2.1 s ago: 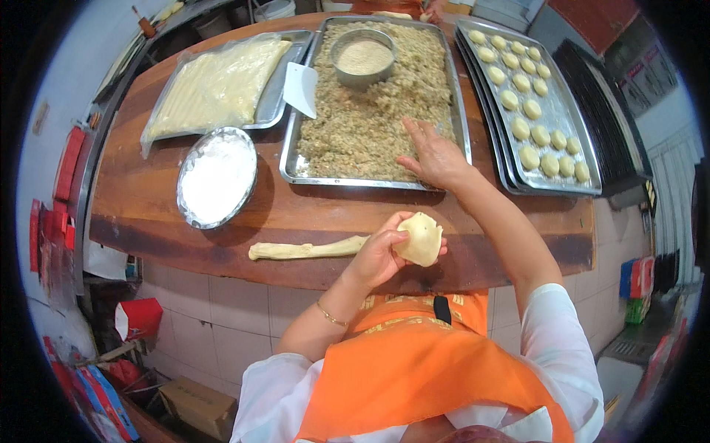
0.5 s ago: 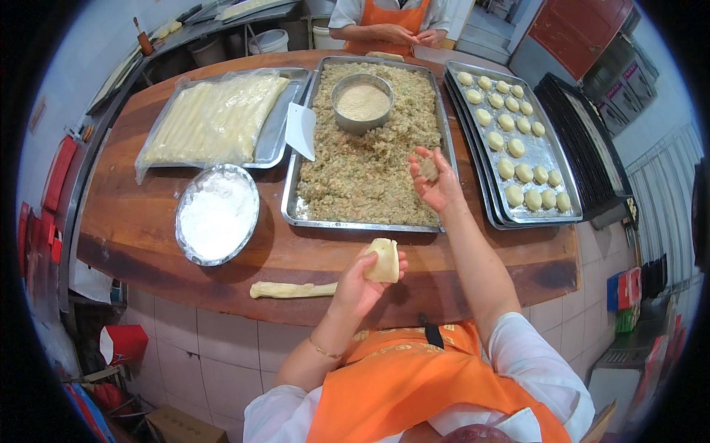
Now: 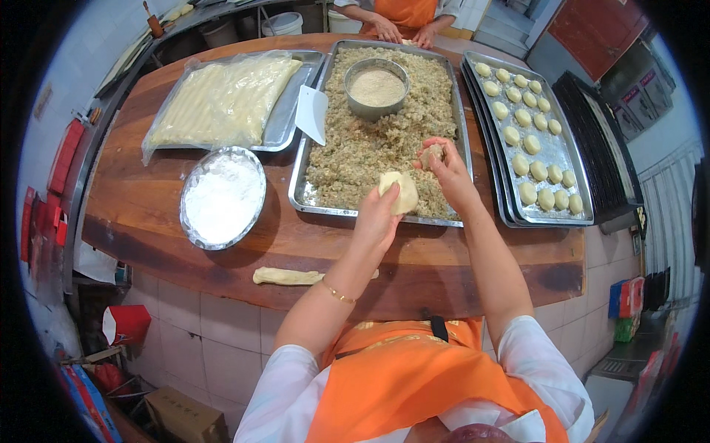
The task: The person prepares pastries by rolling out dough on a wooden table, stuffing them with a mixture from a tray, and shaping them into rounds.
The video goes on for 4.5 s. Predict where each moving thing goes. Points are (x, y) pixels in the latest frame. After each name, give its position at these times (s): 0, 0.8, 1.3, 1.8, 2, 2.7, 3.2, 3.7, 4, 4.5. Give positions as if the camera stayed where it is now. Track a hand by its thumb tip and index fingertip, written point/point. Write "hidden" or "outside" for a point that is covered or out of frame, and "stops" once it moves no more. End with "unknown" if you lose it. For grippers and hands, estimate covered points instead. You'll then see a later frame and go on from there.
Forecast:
pale dough round (pastry): (398, 192) (393, 178) (409, 171) (397, 192) (406, 196) (410, 201) (410, 206) (406, 215) (397, 201) (413, 213)
lump of nut filling: (430, 156) (408, 185) (419, 173) (405, 192) (408, 199) hidden hidden hidden (397, 202) hidden
left hand: (396, 183)/(401, 177) (392, 174)/(399, 171) (380, 159)/(405, 151) (379, 165)/(393, 170) (389, 165)/(399, 175) (396, 177)/(411, 183) (399, 182)/(411, 186) (397, 189)/(406, 194) (378, 178)/(405, 183) (400, 193)/(422, 184)
right hand: (432, 151)/(426, 148) (403, 191)/(405, 175) (412, 183)/(418, 167) (410, 194)/(410, 164) (406, 197)/(403, 162) (408, 200)/(404, 172) (407, 208)/(399, 175) (404, 219)/(393, 182) (418, 209)/(426, 153) (409, 218)/(410, 178)

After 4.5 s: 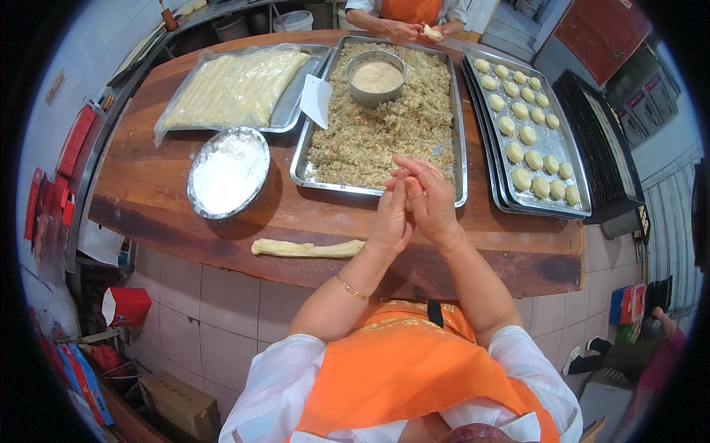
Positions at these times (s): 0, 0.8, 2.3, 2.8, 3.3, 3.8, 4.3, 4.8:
pale dough round (pastry): (404, 188) (433, 208) (433, 225) (430, 218) (431, 216) (433, 224) (431, 233) (430, 226)
left hand: (392, 169)/(414, 163) (409, 189)/(434, 183) (423, 217)/(436, 202) (415, 206)/(437, 204) (414, 205)/(432, 199) (418, 217)/(438, 209) (423, 225)/(440, 213) (411, 210)/(432, 204)
right hand: (399, 189)/(400, 153) (417, 198)/(403, 186) (441, 205)/(400, 204) (423, 206)/(417, 191) (421, 240)/(410, 179) (446, 210)/(405, 200) (445, 211)/(404, 216) (435, 218)/(443, 211)

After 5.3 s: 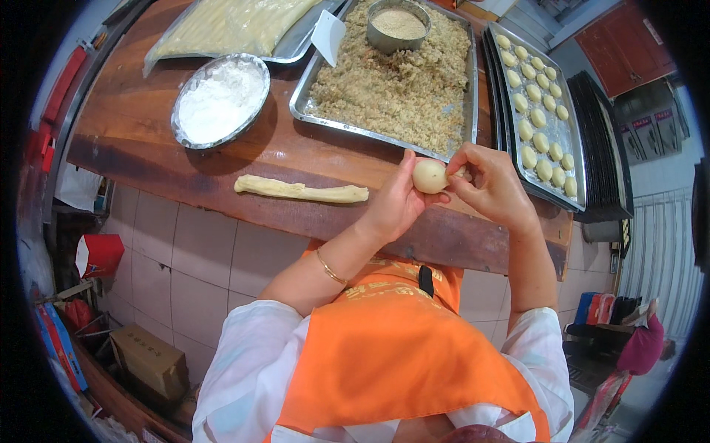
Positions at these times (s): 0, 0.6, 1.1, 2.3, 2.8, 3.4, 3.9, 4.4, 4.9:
pale dough round (pastry): (429, 176) (435, 187) (416, 215) hidden (418, 217) (452, 195) (563, 132) (547, 129) (569, 130)
small dough scrap: (460, 174) hidden hidden (445, 213) stops
left hand: (413, 153)/(438, 156) (431, 168)/(447, 170) (417, 224)/(425, 205) (431, 200)/(442, 174) (423, 199)/(427, 170) (411, 166)/(430, 172) (425, 163)/(435, 165) (415, 155)/(423, 160) (358, 170)/(365, 166)
right hand: (455, 179)/(459, 170) (458, 193)/(458, 184) (429, 221)/(419, 206) (478, 220)/(479, 208) (470, 228)/(471, 218) (423, 208)/(441, 170) (550, 138)/(559, 125) (544, 141)/(542, 119) (538, 136)/(538, 132)

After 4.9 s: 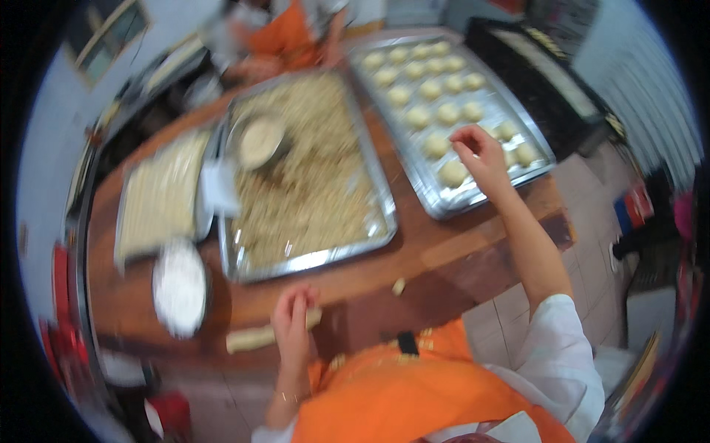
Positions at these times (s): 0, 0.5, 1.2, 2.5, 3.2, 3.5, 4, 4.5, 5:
long dough strip: (270, 333) (272, 328) (269, 324) (262, 325) (262, 323) (263, 323) (255, 326) (263, 323) (263, 323)
pale dough piece (wrapper): hidden hidden hidden (341, 309) (341, 309) (341, 309) (341, 304) (352, 306) (361, 307)
left hand: (304, 293)/(310, 284) (308, 324)/(300, 309) (304, 317)/(300, 310) (313, 302)/(311, 290) (298, 312)/(292, 302) (299, 309)/(296, 304) (306, 311)/(297, 290) (375, 271)/(371, 244) (389, 276)/(389, 241)
right hand: (463, 147)/(461, 143) (325, 310)/(317, 295) (308, 322)/(316, 319) (361, 282)/(358, 278) (300, 312)/(292, 298) (302, 308)/(294, 299) (351, 293)/(344, 283) (394, 265)/(388, 259) (420, 241)/(411, 234)

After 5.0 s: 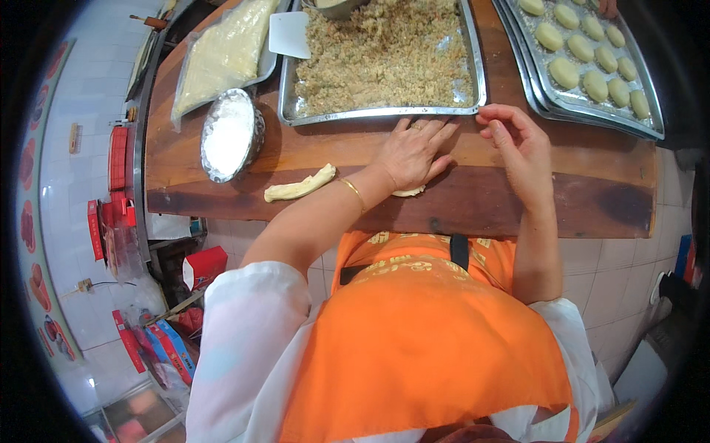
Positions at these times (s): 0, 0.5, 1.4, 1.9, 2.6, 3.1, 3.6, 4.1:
pale dough piece (wrapper): (408, 189) hidden hidden hidden (419, 183) (401, 156) (377, 83) (366, 72)
lump of nut filling: hidden hidden hidden (420, 49) (433, 39) (424, 52) (389, 76) (386, 86)
left hand: (448, 162)/(456, 122) (439, 181)/(452, 145) (456, 177)/(454, 135) (452, 175)/(450, 138) (419, 184)/(423, 154) (400, 145)/(404, 136) (375, 70)/(391, 61) (372, 70)/(381, 65)
right hand: (491, 125)/(482, 115) (477, 119)/(469, 109) (401, 86)/(396, 69) (420, 22)/(410, 37) (433, 20)/(412, 28) (427, 27)/(417, 41) (384, 74)/(373, 53) (384, 84)/(376, 69)

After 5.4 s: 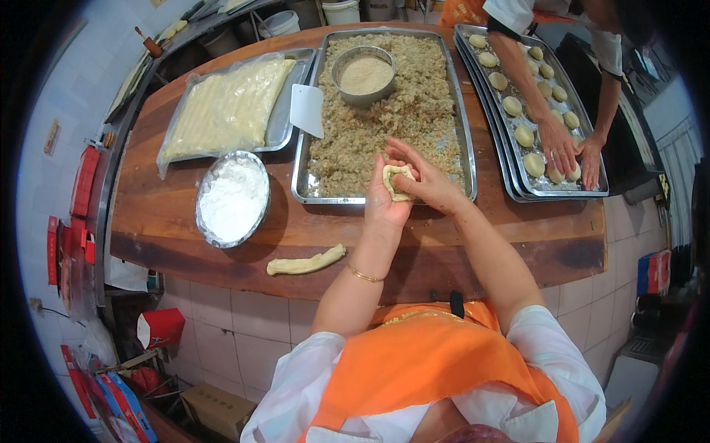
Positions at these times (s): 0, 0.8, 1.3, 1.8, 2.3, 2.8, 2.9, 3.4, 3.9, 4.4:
pale dough piece (wrapper): (397, 182) (394, 186) (393, 191) (394, 192) (408, 186) (416, 181) (421, 185) (430, 194) (430, 198) (427, 202)
left hand: (374, 154)/(390, 159) (380, 163)/(391, 165) (376, 170)/(389, 171) (376, 172)/(395, 173) (382, 170)/(410, 159) (394, 173)/(420, 168) (398, 174)/(422, 170) (406, 177)/(433, 180) (409, 185)/(433, 184) (414, 192)/(430, 187)
right hand: (394, 181)/(390, 141) (392, 187)/(384, 160) (391, 196)/(377, 159) (391, 196)/(376, 161) (391, 213)/(388, 166) (405, 176)/(398, 157) (402, 184)/(393, 170) (411, 185)/(393, 181) (422, 182)/(395, 177) (423, 182)/(395, 183)

